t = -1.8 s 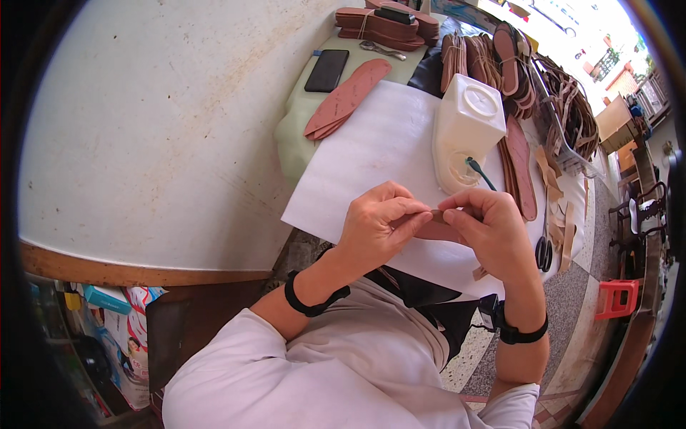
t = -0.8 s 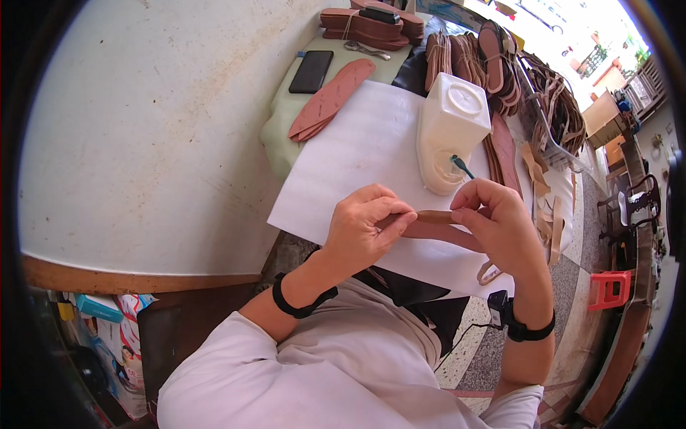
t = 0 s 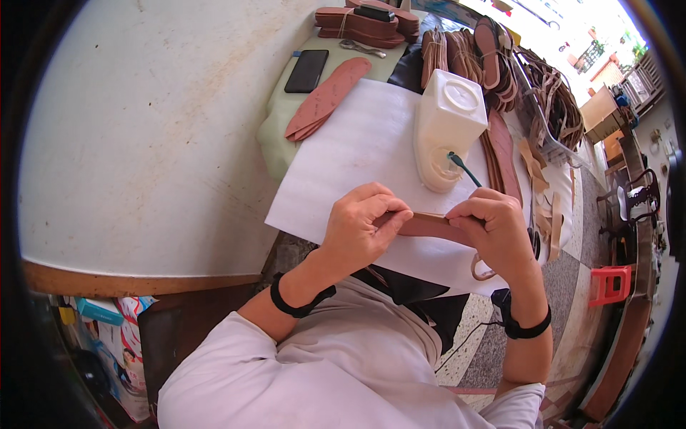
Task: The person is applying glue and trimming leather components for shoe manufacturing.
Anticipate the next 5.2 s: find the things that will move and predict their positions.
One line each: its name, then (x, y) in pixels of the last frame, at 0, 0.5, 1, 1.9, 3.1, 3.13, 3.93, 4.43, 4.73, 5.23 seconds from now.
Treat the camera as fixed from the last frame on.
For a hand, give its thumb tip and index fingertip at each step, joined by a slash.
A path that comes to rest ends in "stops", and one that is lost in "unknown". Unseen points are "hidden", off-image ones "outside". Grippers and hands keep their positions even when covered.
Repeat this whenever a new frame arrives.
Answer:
reddish-brown pointed insole: (424, 226) (426, 226) (426, 227) (435, 230) (449, 234) (449, 234) (446, 233) (387, 221) (384, 215) (426, 238)
tan leather edging strip: (433, 217) (437, 219) (438, 220) (443, 222) (462, 226) (462, 226) (461, 229) (470, 234) (480, 234) (479, 246)
left hand: (404, 213)/(403, 209) (403, 212)/(401, 209) (403, 213)/(401, 210) (428, 221)/(430, 215) (439, 224)/(441, 219) (439, 224)/(441, 219) (438, 223)/(440, 218) (456, 232)/(456, 233) (462, 231)/(461, 230) (443, 241)/(445, 239)
right hand: (459, 222)/(454, 215) (459, 226)/(456, 218) (458, 228)/(456, 220) (455, 226)/(455, 223) (480, 232)/(479, 227) (481, 232)/(479, 226) (476, 234)/(477, 235) (474, 235)/(478, 232) (493, 232)/(494, 227) (502, 246)/(503, 244)

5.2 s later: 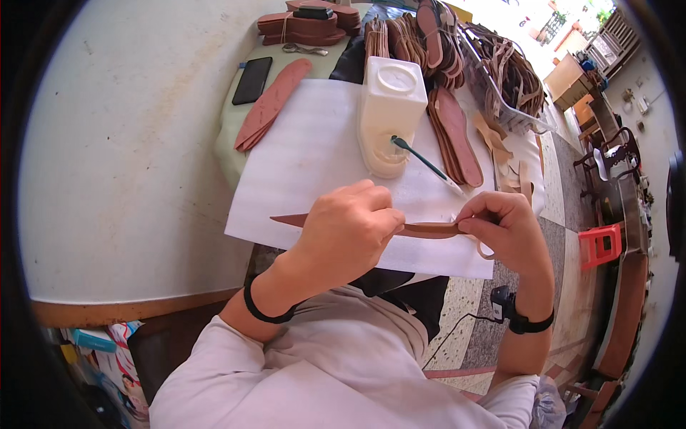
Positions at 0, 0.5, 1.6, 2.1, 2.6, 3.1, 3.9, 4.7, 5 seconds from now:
reddish-brown pointed insole: (375, 226) (391, 239) (380, 245) (389, 225) (310, 214) (288, 222) (336, 214) (347, 224) (355, 219)
tan leather edging strip: (434, 227) (430, 234) (427, 236) (433, 225) (424, 235) (418, 231) (406, 215) (413, 212) (405, 208)
left hand: (394, 227)/(394, 224) (382, 234)/(386, 230) (372, 234)/(372, 230) (386, 219)/(387, 213) (411, 232)/(411, 227) (388, 222)/(389, 217) (377, 198)/(375, 193) (381, 207)/(378, 201) (391, 210)/(394, 192)
right hand: (461, 223)/(462, 222) (458, 231)/(457, 229) (448, 240)/(451, 239) (453, 236)/(455, 231) (430, 238)/(432, 233) (438, 231)/(438, 228) (412, 226)/(416, 226) (409, 228)/(416, 230) (412, 222)/(416, 219)

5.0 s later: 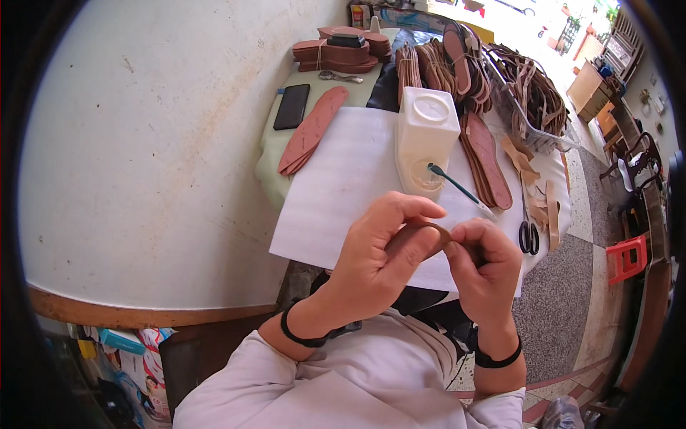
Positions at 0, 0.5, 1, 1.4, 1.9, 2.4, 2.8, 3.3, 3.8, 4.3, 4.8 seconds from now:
reddish-brown pointed insole: (399, 241) (417, 264) (415, 255) (418, 254) (425, 264) (425, 268) (419, 265) (422, 262) (423, 265) (421, 240) (417, 250)
tan leather edging strip: (442, 231) (441, 224) (436, 222) (432, 224) (436, 230) (439, 227) (437, 246) (435, 247) (435, 249) (438, 235) (434, 247)
left hand: (430, 232)/(433, 217) (436, 216)/(427, 211) (419, 203)/(417, 205) (418, 202)/(416, 202) (425, 208)/(423, 210) (442, 228)/(426, 193) (437, 223)/(415, 189) (436, 218)/(410, 185) (438, 221)/(412, 188) (439, 230)/(422, 200) (433, 223)/(418, 195)
right hand: (447, 243)/(452, 240) (443, 226)/(446, 226) (448, 230)/(449, 231) (437, 236)/(440, 240) (438, 245)/(441, 246) (439, 236)/(440, 241) (447, 246)/(448, 245) (441, 256)/(441, 254) (438, 260)/(438, 258) (440, 241)/(439, 243) (444, 250)/(443, 249)

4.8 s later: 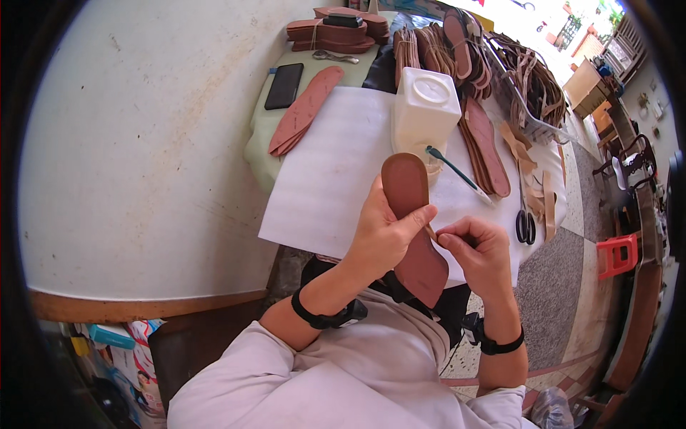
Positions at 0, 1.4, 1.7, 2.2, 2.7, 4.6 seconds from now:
reddish-brown pointed insole: (415, 236) (404, 220) (383, 163) (412, 215) (412, 213) (409, 201)
left hand: (433, 207)/(417, 178) (419, 214)/(408, 186) (419, 213)/(407, 188) (427, 211)/(417, 191) (432, 213)/(422, 193) (406, 194)/(375, 156)

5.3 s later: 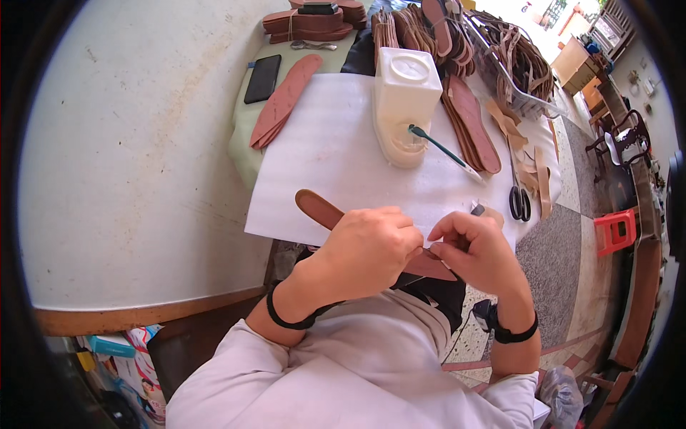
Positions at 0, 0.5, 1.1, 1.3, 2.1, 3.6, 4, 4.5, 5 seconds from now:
reddish-brown pointed insole: (375, 239) (379, 244) (391, 246) (391, 245) (388, 241) (384, 239) (337, 237) (334, 237) (369, 237)
tan leather edging strip: (428, 252) (436, 250) (434, 242) (434, 238) (443, 232) (435, 237) (442, 241) (440, 240) (441, 234)
left hand: (411, 251)/(409, 247) (412, 244)/(403, 243) (408, 237)/(400, 237) (406, 234)/(401, 233) (403, 231)/(398, 231) (400, 230)/(397, 228) (433, 239)/(423, 237) (427, 239)/(417, 235) (422, 231)/(413, 228)
right hand: (436, 247)/(438, 241) (448, 242)/(450, 243) (450, 242)/(450, 242) (450, 240)/(450, 239) (465, 230)/(462, 225) (457, 244)/(458, 240) (450, 241)/(450, 238) (453, 238)/(453, 233) (457, 233)/(454, 229)

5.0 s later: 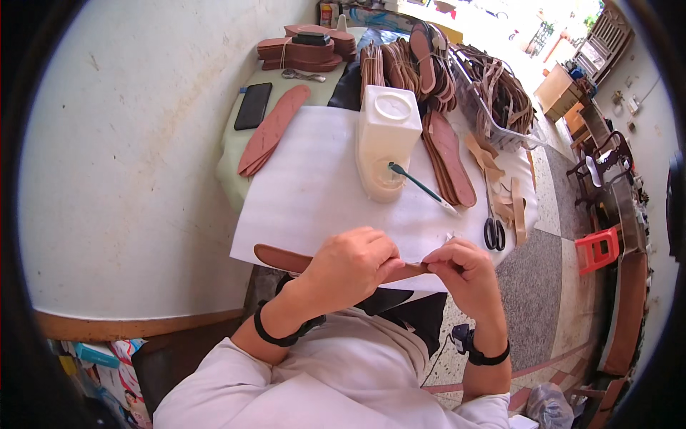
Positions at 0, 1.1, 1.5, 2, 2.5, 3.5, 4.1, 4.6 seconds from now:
reddish-brown pointed insole: (348, 267) (371, 273) (371, 264) (371, 266) (378, 259) (377, 258) (370, 257) (380, 260)
tan leather edging strip: (416, 265) (415, 262) (416, 249) (414, 253) (416, 241) (425, 237) (387, 233) (401, 244)
left hand: (398, 262)/(389, 259) (390, 264)/(385, 259) (386, 250)/(381, 248) (389, 254)/(379, 252) (379, 248)/(375, 244) (383, 252)/(382, 248) (380, 245)/(384, 229) (388, 250)/(393, 239)
right hand: (432, 264)/(429, 260) (434, 264)/(437, 260) (440, 254)/(445, 252) (435, 255)/(437, 253) (448, 238)/(442, 235) (454, 234)/(452, 225) (386, 238)/(387, 229) (449, 210)/(451, 198)

